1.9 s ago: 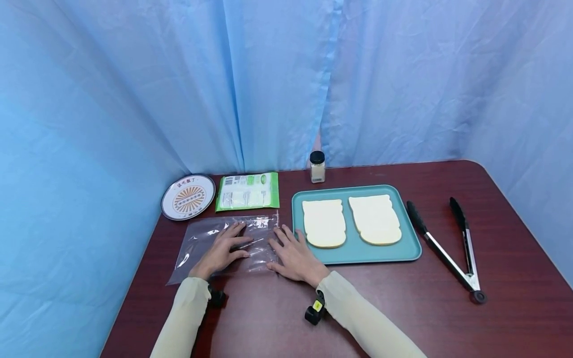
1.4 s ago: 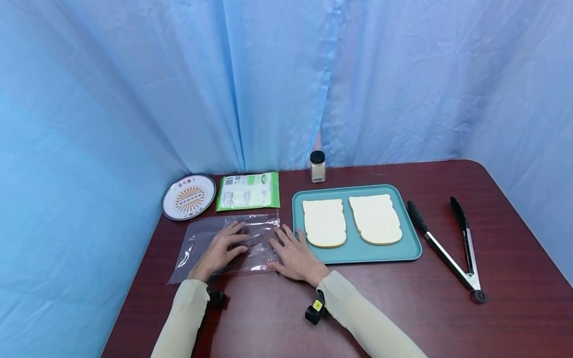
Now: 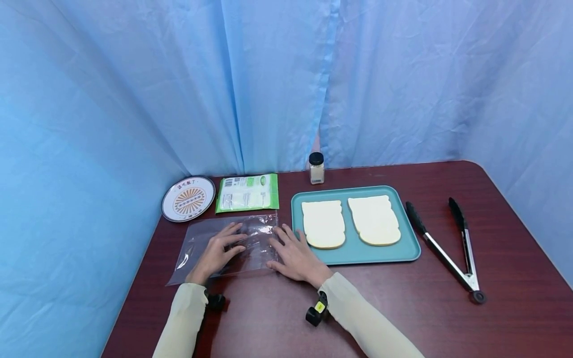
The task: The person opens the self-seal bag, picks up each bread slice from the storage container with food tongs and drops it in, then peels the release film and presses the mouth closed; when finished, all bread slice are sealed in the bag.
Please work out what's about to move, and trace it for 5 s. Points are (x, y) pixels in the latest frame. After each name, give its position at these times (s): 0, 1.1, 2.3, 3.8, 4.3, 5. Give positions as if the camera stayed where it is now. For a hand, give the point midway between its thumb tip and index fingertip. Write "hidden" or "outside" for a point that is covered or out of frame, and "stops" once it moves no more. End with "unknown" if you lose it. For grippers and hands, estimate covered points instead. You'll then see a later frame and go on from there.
right hand: (273, 249) (308, 232) (382, 236) (452, 242) stops

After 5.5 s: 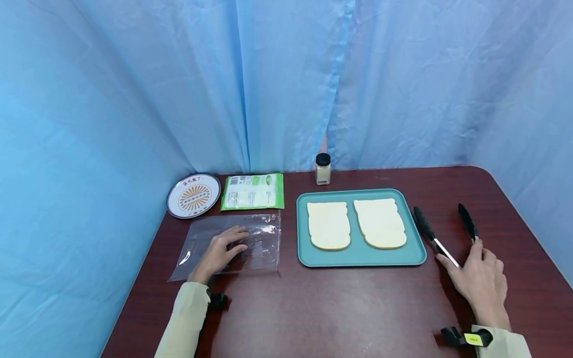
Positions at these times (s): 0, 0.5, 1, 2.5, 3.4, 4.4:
steel food tongs with black tips: (449, 257) (454, 260) (441, 269) (402, 283) stops
right hand: (462, 244) (469, 246) (453, 254) (415, 269) stops

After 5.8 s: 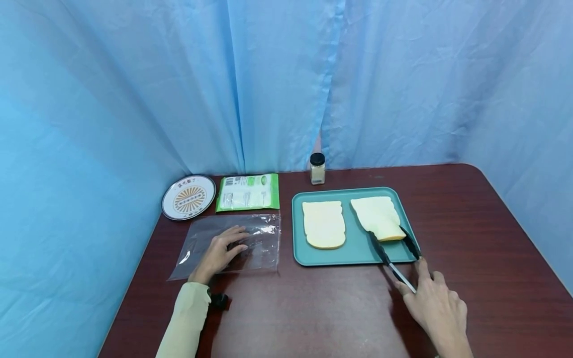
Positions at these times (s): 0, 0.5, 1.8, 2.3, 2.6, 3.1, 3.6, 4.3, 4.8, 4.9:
steel food tongs with black tips: (404, 279) (407, 282) (385, 283) (374, 281) (365, 282) (355, 281) (351, 284) (345, 282) (342, 278) (341, 277)
white bread slice: (378, 218) (375, 218) (338, 224) (319, 231) (310, 234) (299, 240) (291, 244) (283, 249) (279, 249) (277, 249)
right hand: (412, 266) (415, 268) (391, 269) (378, 268) (369, 268) (359, 267) (352, 269) (345, 268) (340, 264) (340, 264)

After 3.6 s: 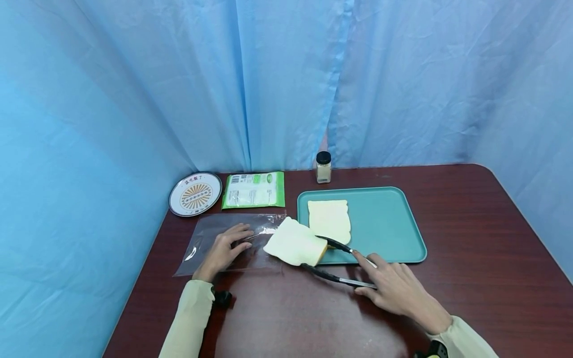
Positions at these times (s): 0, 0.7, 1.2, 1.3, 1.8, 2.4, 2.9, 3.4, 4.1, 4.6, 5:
steel food tongs with black tips: (355, 283) (350, 282) (346, 278) (346, 277) (342, 276) (337, 274) (336, 271) (332, 269) (324, 267) stops
white bread slice: (295, 243) (288, 247) (284, 247) (282, 247) (279, 248) (273, 249) (273, 249) (269, 248) (263, 250) stops
right hand: (357, 269) (350, 268) (345, 264) (345, 263) (341, 262) (335, 261) (335, 259) (330, 256) (322, 254) stops

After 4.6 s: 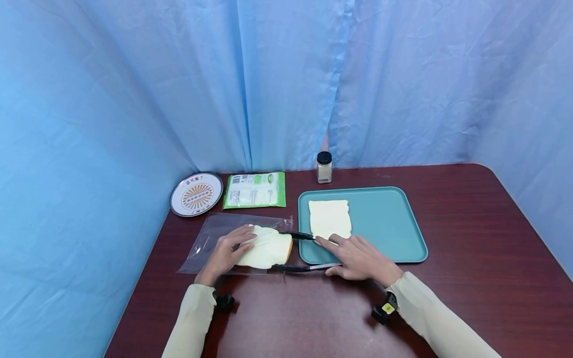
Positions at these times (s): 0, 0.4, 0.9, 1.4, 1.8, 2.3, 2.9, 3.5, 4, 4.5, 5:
steel food tongs with black tips: (325, 266) (322, 266) (320, 265) (320, 265) (318, 265) (313, 264) (311, 265) (307, 264) stops
white bread slice: (264, 248) (262, 249) (260, 248) (261, 249) (260, 248) (255, 248) (256, 249) (252, 249) stops
right hand: (323, 253) (319, 253) (317, 252) (318, 253) (316, 252) (310, 251) (309, 252) (305, 250) stops

